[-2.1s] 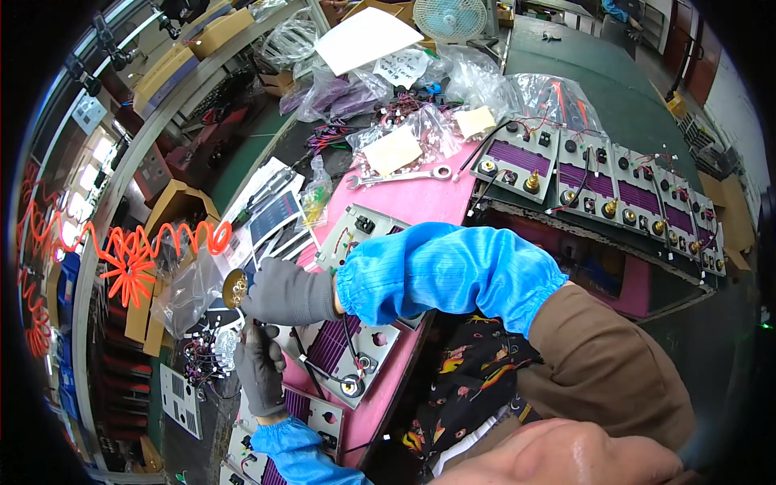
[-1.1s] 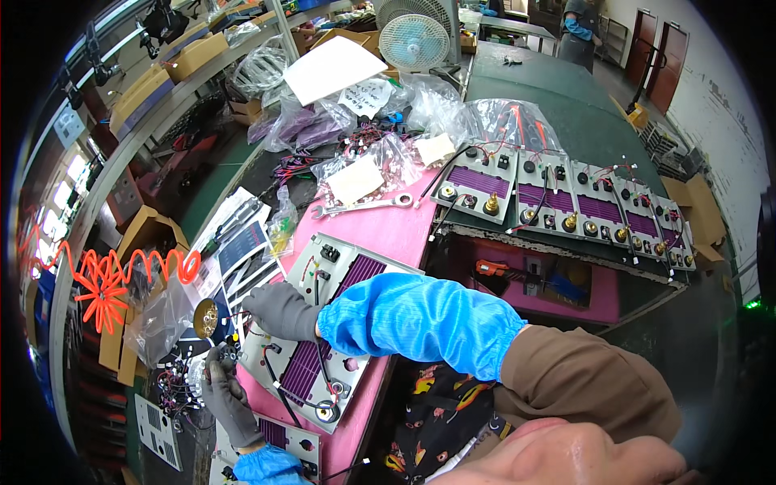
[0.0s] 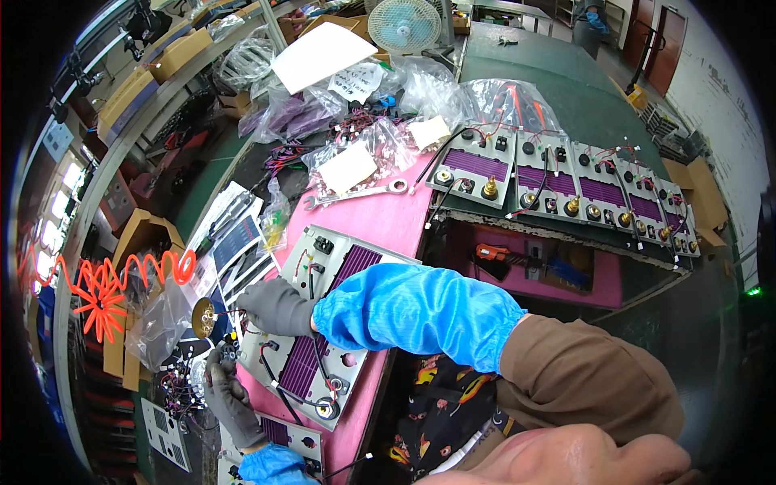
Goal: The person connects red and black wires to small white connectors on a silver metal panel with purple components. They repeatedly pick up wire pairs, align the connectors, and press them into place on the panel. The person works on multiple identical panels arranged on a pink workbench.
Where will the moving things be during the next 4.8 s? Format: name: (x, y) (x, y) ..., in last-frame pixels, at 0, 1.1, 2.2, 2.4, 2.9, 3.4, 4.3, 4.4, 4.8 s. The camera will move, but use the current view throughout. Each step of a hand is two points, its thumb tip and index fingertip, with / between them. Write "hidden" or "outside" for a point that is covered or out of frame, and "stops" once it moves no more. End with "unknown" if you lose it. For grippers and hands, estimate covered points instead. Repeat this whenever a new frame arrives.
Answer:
red and black wire harness with white connectors: (228, 330) (196, 375) (221, 420) (223, 417) (222, 419) (224, 420) (231, 423) (229, 422) (224, 425)
left hand: (211, 368)/(214, 353) (203, 385)/(210, 383) (242, 433)/(230, 423) stops
right hand: (251, 314)/(248, 308) (199, 369)/(198, 370) (217, 411)/(219, 410) (223, 410)/(225, 408) (222, 414)/(223, 411) (220, 414)/(220, 411) (237, 418)/(238, 419) (243, 419)/(243, 423) (224, 424)/(223, 424)

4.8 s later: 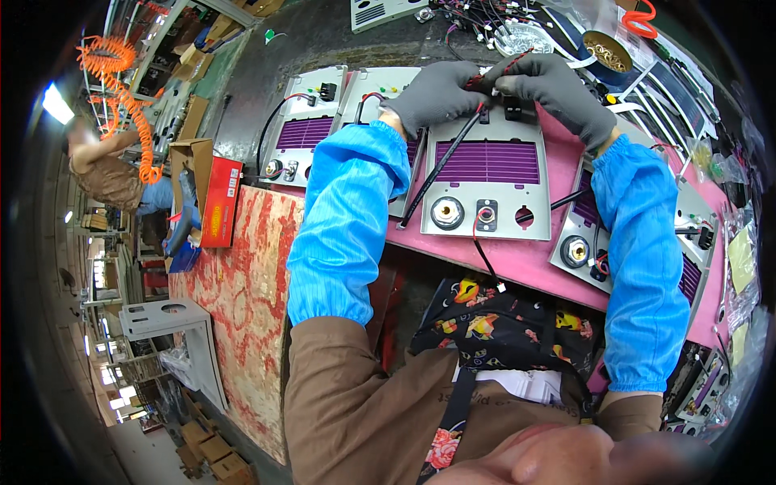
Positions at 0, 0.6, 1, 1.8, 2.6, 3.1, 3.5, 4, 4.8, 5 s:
left hand: (487, 104)/(485, 88) (487, 103)/(484, 81) (485, 104)/(484, 86) (488, 103)/(483, 86) (478, 97)/(480, 96) (471, 99)/(476, 93) (478, 101)/(486, 93) (470, 100)/(475, 90) (487, 105)/(483, 93) (489, 104)/(485, 92)
right hand: (502, 84)/(492, 79) (501, 76)/(494, 71) (501, 78)/(496, 73) (500, 76)/(499, 72) (483, 82)/(480, 74) (466, 73)/(461, 65) (467, 74)/(462, 65) (465, 78)/(464, 65) (503, 79)/(496, 75) (502, 78)/(498, 74)

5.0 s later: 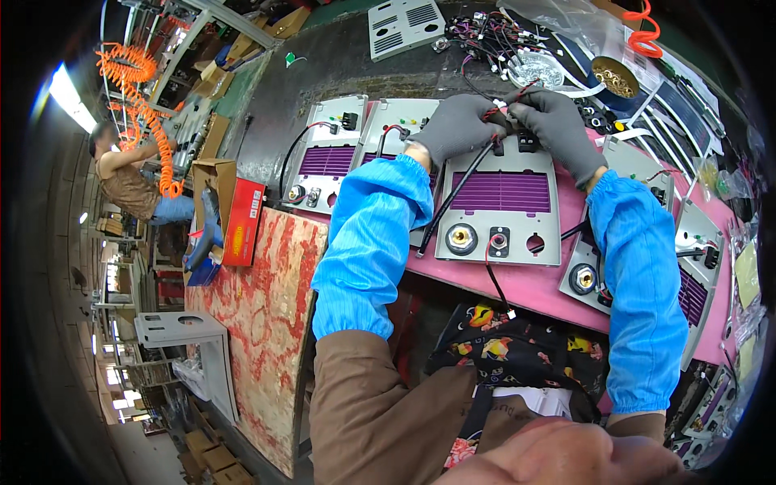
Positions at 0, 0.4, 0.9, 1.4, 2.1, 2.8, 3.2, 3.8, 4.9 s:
right hand: (514, 109)/(511, 104) (513, 106)/(508, 102) (515, 104)/(510, 101) (513, 108)/(511, 103) (512, 116)/(508, 105) (512, 119)/(507, 108) (522, 122)/(511, 97) (517, 126)/(509, 93) (516, 114)/(516, 101)

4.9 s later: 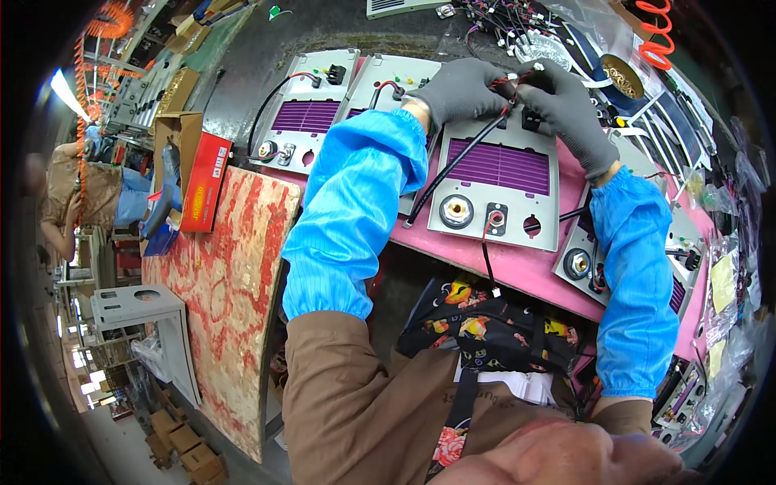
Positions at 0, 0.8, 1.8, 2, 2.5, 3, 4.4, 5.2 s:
red and black wire harness with white connectors: (513, 80) (517, 88) (509, 95) (505, 98) (508, 99) (506, 97) hidden hidden
left hand: (506, 109)/(505, 92) (507, 107)/(506, 91) (512, 96)/(493, 87) (509, 93)/(494, 91) (506, 95)/(492, 89) (499, 93)/(496, 85) (475, 59)/(477, 70) (451, 36)/(458, 48)
right hand: (523, 91)/(522, 78) (525, 104)/(522, 94) (521, 100)/(521, 99) (517, 102)/(520, 101) (520, 103)/(519, 105) (518, 111)/(521, 107) (480, 105)/(471, 95) (476, 89)/(484, 86)

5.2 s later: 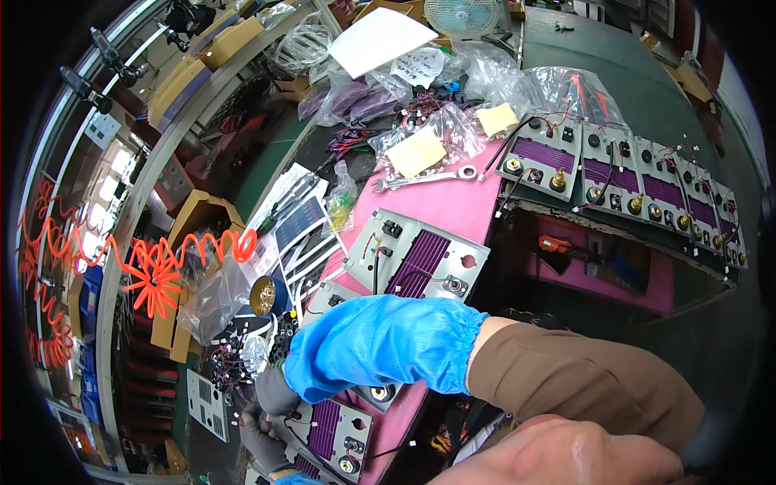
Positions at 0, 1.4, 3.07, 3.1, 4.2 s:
red and black wire harness with white connectors: hidden (234, 436) (259, 428) stops
left hand: (243, 413)/(252, 408) (215, 458)/(225, 446) (276, 434)/(267, 426) stops
right hand: (281, 407)/(281, 398) (239, 409)/(235, 405) (257, 430)/(259, 428) (257, 429)/(260, 428) (254, 430)/(255, 422)

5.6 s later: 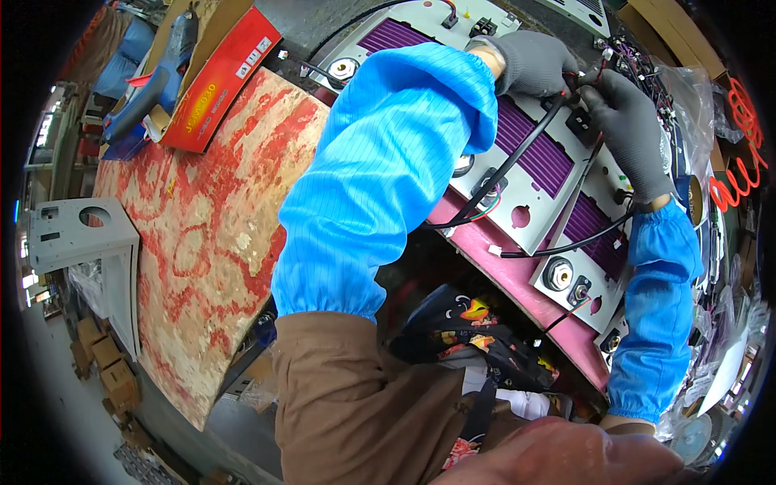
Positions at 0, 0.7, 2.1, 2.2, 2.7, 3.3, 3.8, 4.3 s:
red and black wire harness with white connectors: (582, 76) (581, 77) (574, 81) (574, 90) (566, 87) (557, 86) (548, 83) (548, 68)
left hand: (568, 96)/(572, 84) (563, 90)/(573, 79) (560, 94)/(567, 81) (560, 95)/(567, 84) (566, 92)/(558, 77) (562, 81)/(544, 78) (548, 78)/(539, 71) (560, 60)/(550, 65)
right hand: (587, 88)/(586, 84) (585, 90)/(580, 86) (590, 97)/(588, 86) (587, 109)/(584, 94) (585, 99)/(581, 98) (568, 91)/(569, 99) (563, 100)/(561, 101) (575, 93)/(572, 87)

